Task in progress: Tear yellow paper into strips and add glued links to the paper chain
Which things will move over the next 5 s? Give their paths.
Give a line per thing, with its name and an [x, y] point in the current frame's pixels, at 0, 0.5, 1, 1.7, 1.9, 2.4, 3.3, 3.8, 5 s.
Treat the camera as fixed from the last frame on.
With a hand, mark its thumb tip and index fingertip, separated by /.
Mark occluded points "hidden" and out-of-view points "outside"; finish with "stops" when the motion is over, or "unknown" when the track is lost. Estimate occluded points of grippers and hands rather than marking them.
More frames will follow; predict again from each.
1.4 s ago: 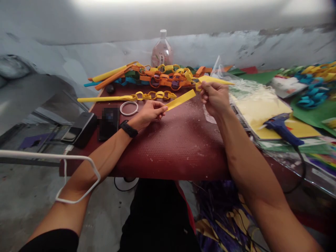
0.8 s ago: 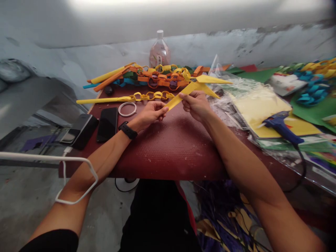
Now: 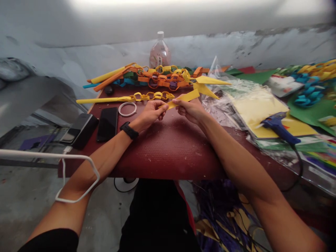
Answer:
left hand: [173, 106]/[166, 111] [165, 103]/[164, 107] [169, 102]/[165, 107] [174, 103]/[167, 106] [173, 103]/[166, 106] [171, 103]/[166, 106] [170, 106]/[167, 108] [172, 107]/[167, 110] [169, 107]/[166, 109]
right hand: [168, 99]/[176, 102] [191, 80]/[198, 91] [178, 90]/[189, 101] [167, 103]/[174, 108] [179, 93]/[188, 101] [195, 80]/[200, 91] [177, 95]/[183, 99] [187, 85]/[194, 92] [176, 94]/[189, 103]

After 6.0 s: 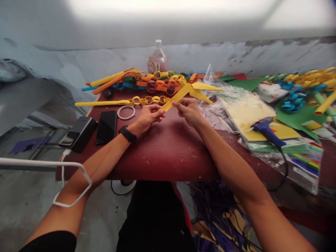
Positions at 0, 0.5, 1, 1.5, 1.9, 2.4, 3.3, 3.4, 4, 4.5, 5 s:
right hand: [171, 102]/[179, 109] [169, 103]/[177, 109] [196, 80]/[195, 93] [171, 106]/[173, 105] [171, 103]/[175, 105] [170, 104]/[174, 107] [173, 103]/[174, 105] [170, 104]/[173, 108] [179, 96]/[184, 105] [180, 97]/[182, 104] [170, 103]/[176, 108]

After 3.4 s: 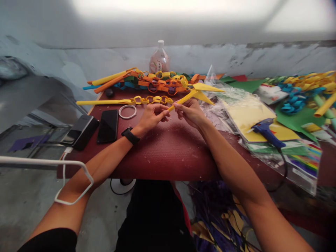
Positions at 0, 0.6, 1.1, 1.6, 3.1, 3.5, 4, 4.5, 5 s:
right hand: [172, 104]/[175, 108] [181, 96]/[186, 105] [182, 97]/[183, 104] [171, 103]/[178, 109] [188, 89]/[194, 98] [169, 104]/[176, 109] [176, 101]/[187, 105] [186, 92]/[194, 100] [166, 111]/[172, 112]

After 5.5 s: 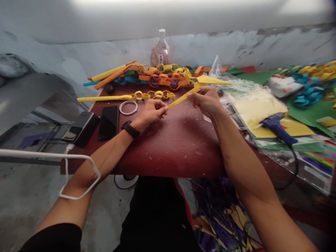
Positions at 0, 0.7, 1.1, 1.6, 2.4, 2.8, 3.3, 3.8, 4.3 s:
yellow paper strip: [183, 97] [185, 94] [184, 95] [183, 93] [190, 92] [185, 94] [186, 90] [185, 93] [183, 91]
right hand: [184, 94]/[193, 97] [167, 107]/[171, 108] [185, 88]/[194, 96] [205, 73]/[201, 85] [172, 101]/[180, 106] [204, 75]/[208, 88] [169, 101]/[175, 107] [185, 88]/[194, 95] [177, 96]/[182, 98]

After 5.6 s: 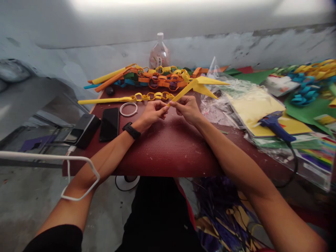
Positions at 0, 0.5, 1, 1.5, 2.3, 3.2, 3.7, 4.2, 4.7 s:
yellow paper strip: [183, 92] [181, 96] [180, 95] [175, 100] [175, 101] [174, 99] [164, 86] [129, 69] [151, 78]
left hand: [170, 107]/[168, 110] [170, 108]/[167, 110] [170, 105]/[167, 110] [170, 107]/[168, 110] [169, 108]/[167, 111] [166, 104]/[164, 100] [151, 91]/[149, 91] [130, 84]/[127, 82] [154, 96]/[152, 93]
right hand: [167, 102]/[174, 108] [185, 86]/[191, 96] [172, 98]/[179, 105] [177, 93]/[184, 101] [188, 85]/[192, 93] [183, 93]/[187, 94] [179, 96]/[181, 94] [175, 102]/[171, 97] [171, 102]/[166, 101]

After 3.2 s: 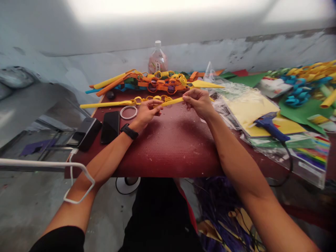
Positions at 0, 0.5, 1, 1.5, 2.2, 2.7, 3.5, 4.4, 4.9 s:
yellow paper strip: [172, 102] [163, 90] [129, 75] [150, 83] [155, 84] [158, 84] [162, 103] [168, 103] [164, 108]
left hand: [165, 107]/[163, 104] [150, 95]/[148, 95] [130, 89]/[127, 87] [153, 99]/[151, 97] unknown
right hand: [181, 96]/[185, 97] [177, 99]/[179, 97] [174, 105]/[170, 100] [170, 105]/[165, 104] [161, 107]/[163, 100] [165, 105]/[168, 102] [173, 102]/[173, 99] [168, 100]/[172, 103] [162, 108]/[166, 107]

